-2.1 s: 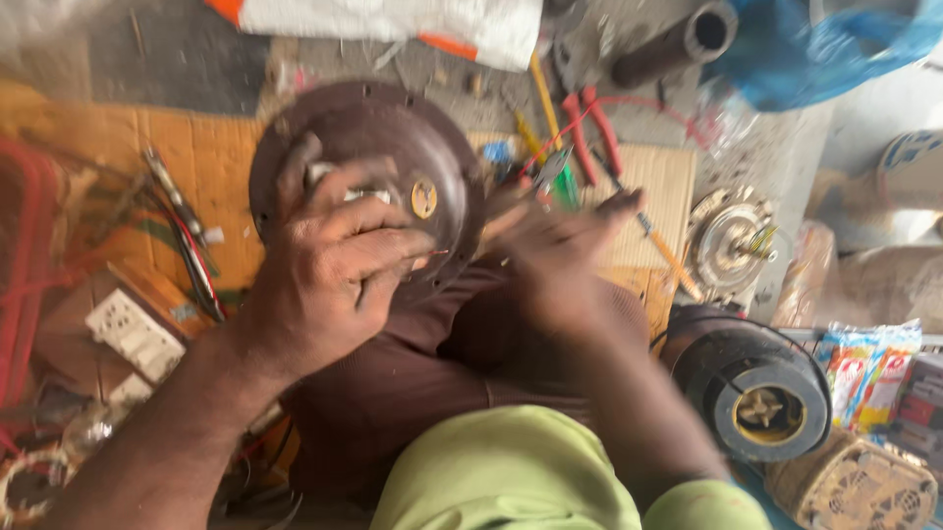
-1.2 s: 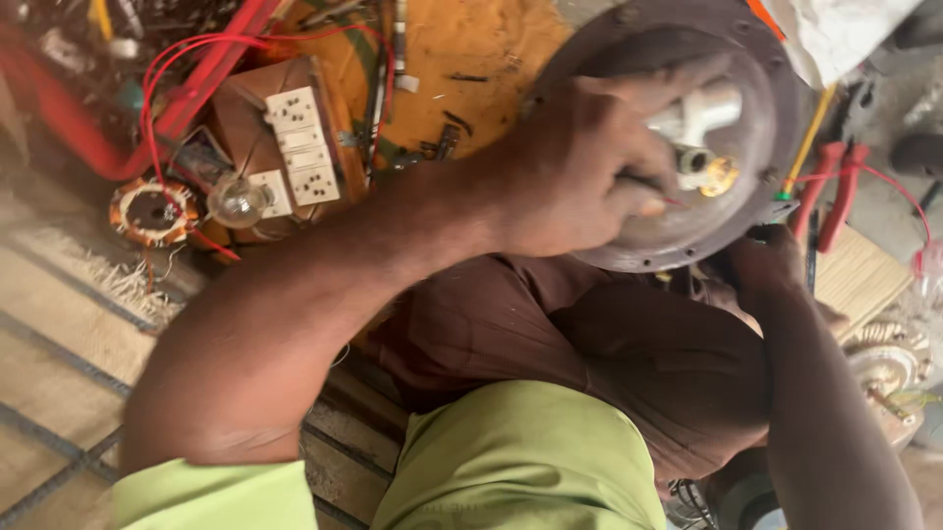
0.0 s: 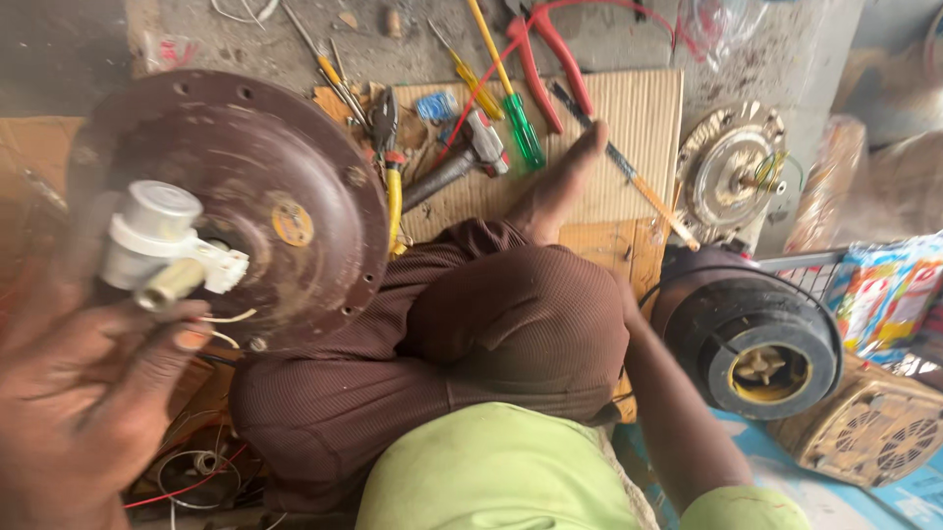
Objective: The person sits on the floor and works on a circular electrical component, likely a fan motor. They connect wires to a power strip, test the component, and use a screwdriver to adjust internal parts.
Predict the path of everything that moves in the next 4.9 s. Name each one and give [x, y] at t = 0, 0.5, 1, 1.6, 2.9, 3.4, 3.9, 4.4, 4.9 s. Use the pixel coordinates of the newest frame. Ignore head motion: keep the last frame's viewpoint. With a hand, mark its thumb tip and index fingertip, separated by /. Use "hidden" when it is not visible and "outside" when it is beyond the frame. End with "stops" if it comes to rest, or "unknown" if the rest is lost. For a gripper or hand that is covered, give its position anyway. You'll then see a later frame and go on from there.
brown ceiling fan motor: [233, 213] [229, 217] [225, 220] [298, 168] [298, 168] [298, 168] [285, 165] [489, 369] [454, 360]
green-handled screwdriver with yellow shaft: hidden hidden hidden [313, 302] [478, 252] [523, 171] [410, 60] [574, 296] [552, 297]
right hand: [560, 281]/[557, 272] [590, 219]/[590, 217] [545, 296]/[537, 294] [573, 229]/[565, 215] [643, 107]/[630, 89] [627, 26]/[600, 26] [394, 32]/[405, 42] [562, 259]/[555, 257] [547, 293]/[552, 283]

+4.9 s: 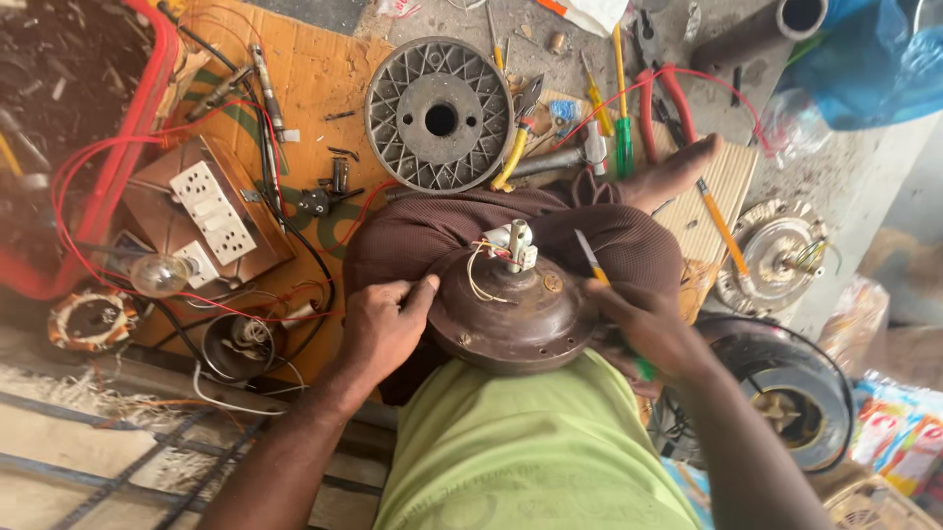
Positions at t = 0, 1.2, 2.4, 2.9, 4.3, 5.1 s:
green-handled screwdriver with yellow shaft: [607, 287] [615, 327] [613, 328] [607, 331] [613, 320] [613, 330]
left hand: [434, 281]/[416, 303] [502, 280]/[500, 274] [514, 282]/[503, 277] [516, 283]/[502, 277] [518, 280]/[509, 274] [527, 283]/[512, 278]
right hand: [598, 291]/[598, 295] [632, 362]/[629, 334] [627, 346]/[623, 328] [624, 348]/[622, 327] [632, 342]/[631, 321] [634, 351]/[630, 333]

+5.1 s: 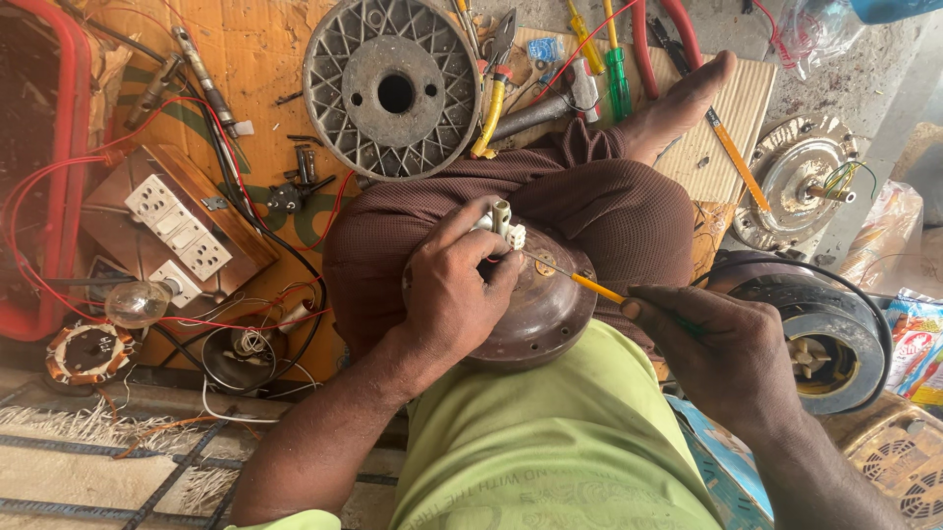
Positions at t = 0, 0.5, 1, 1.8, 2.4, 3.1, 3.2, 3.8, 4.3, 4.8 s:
right hand: [642, 316]/[637, 295] [621, 335]/[628, 300] [628, 326]/[633, 296] [626, 307]/[624, 308] [648, 322]/[638, 290] [639, 335]/[640, 303] [638, 335]/[638, 302] [628, 319]/[632, 328] [627, 316]/[625, 313] [626, 327]/[622, 296]

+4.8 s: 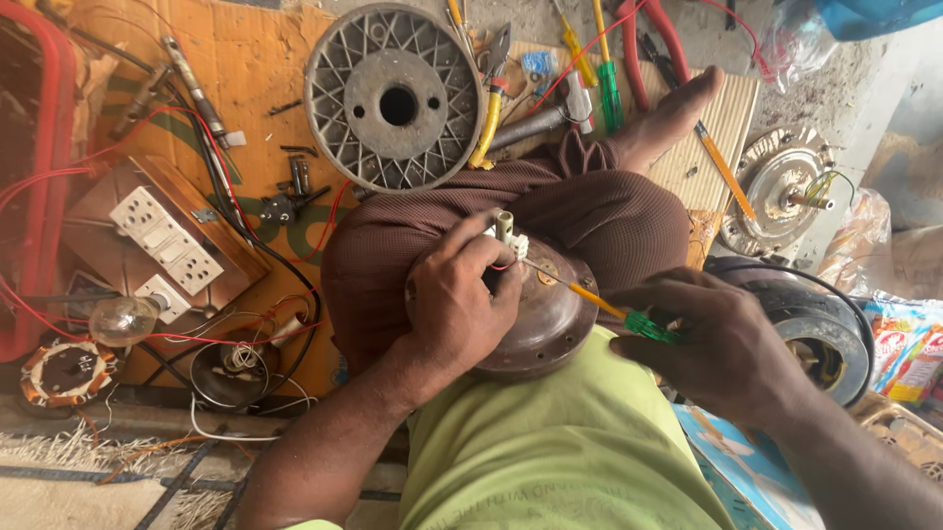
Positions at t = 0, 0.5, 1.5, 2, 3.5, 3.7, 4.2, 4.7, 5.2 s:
green-handled screwdriver with yellow shaft: [613, 311] [614, 307] [615, 301] [616, 295] [521, 241] [523, 239] [566, 275] [522, 247] [591, 252]
left hand: [517, 267]/[504, 261] [518, 267]/[503, 260] [515, 268]/[501, 264] [517, 264]/[503, 260] [450, 260]/[456, 252] [444, 244]/[456, 235] [464, 229]/[478, 223] [466, 228]/[479, 232] [514, 245]/[520, 232]
right hand: [627, 334]/[622, 304] [621, 326]/[622, 302] [635, 318]/[635, 298] [626, 325]/[627, 297] [482, 251]/[489, 223] [486, 249]/[498, 226] [527, 271]/[523, 250] [501, 251]/[498, 224] [553, 254]/[550, 233]

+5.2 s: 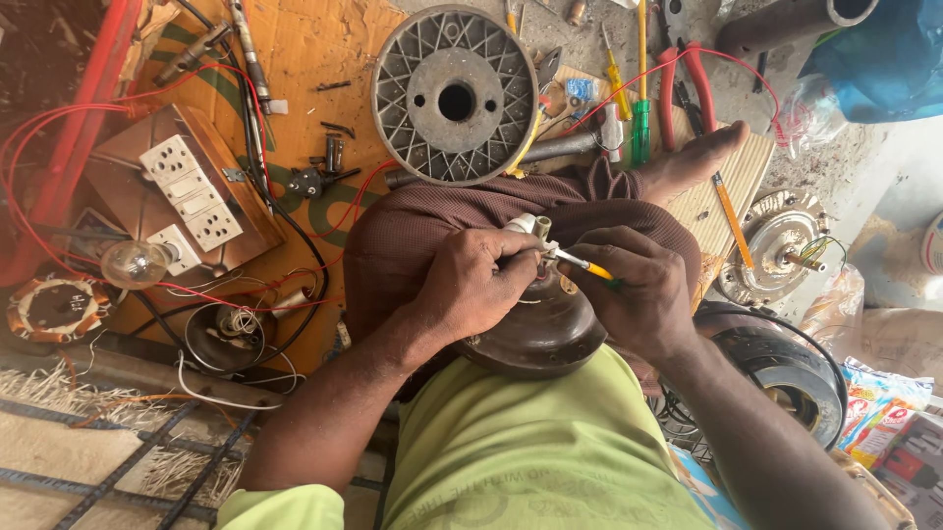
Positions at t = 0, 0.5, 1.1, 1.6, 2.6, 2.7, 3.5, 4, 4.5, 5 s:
green-handled screwdriver with yellow shaft: [606, 274] [597, 275] [635, 271] [599, 281] [600, 295] [598, 292] [583, 271] [586, 249] [589, 243] [607, 255]
left hand: [534, 255]/[540, 245] [542, 267]/[544, 256] [539, 293]/[545, 284] [543, 293]/[546, 284] [559, 281]/[560, 257] [551, 283]/[555, 261] [543, 280]/[549, 259] [539, 279]/[548, 260] [540, 275]/[547, 258] [550, 278]/[547, 260]
right hand: [568, 270]/[569, 249] [572, 277]/[563, 254] [592, 278]/[585, 263] [567, 290]/[573, 282] [574, 286]/[574, 264] [573, 289]/[575, 265] [561, 279]/[566, 256] [569, 264]/[568, 268] [572, 254]/[560, 267] [572, 258]/[574, 255]

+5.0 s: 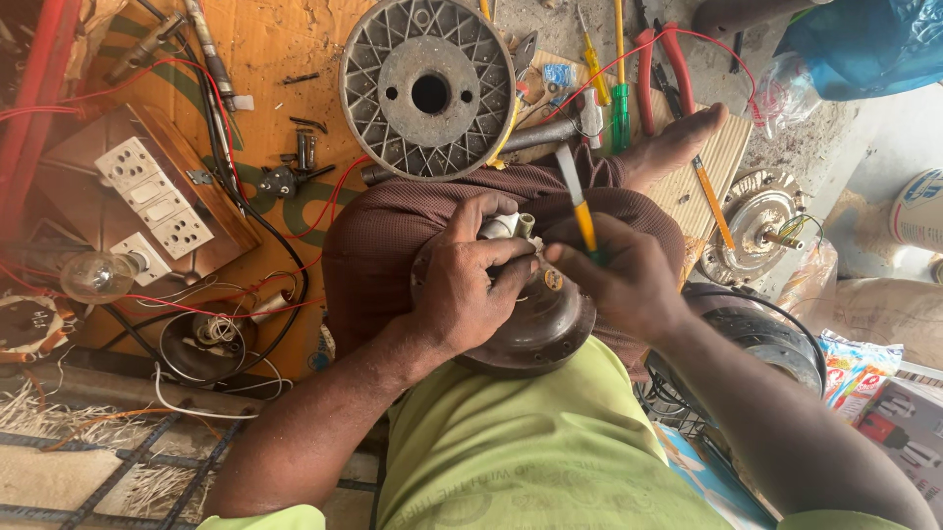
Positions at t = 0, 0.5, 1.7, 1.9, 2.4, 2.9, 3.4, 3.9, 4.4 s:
green-handled screwdriver with yellow shaft: [591, 243] [590, 225] [607, 234] [598, 235] [591, 233] [577, 240] [573, 246] [633, 299] [627, 304]
left hand: [534, 269]/[531, 250] [528, 257]/[526, 245] [532, 246]/[535, 233] [533, 246]/[535, 233] [536, 249]/[536, 234] [527, 255]/[527, 237] [518, 259]/[519, 242] [513, 257]/[505, 251] [510, 257]/[501, 250]
right hand: [555, 247]/[557, 244] [562, 232]/[560, 233] [575, 241]/[561, 235] [565, 244]/[554, 239] [554, 246]/[547, 242] [549, 247]/[553, 238] [543, 253]/[544, 236] [651, 323]/[651, 295] [646, 335]/[647, 307]

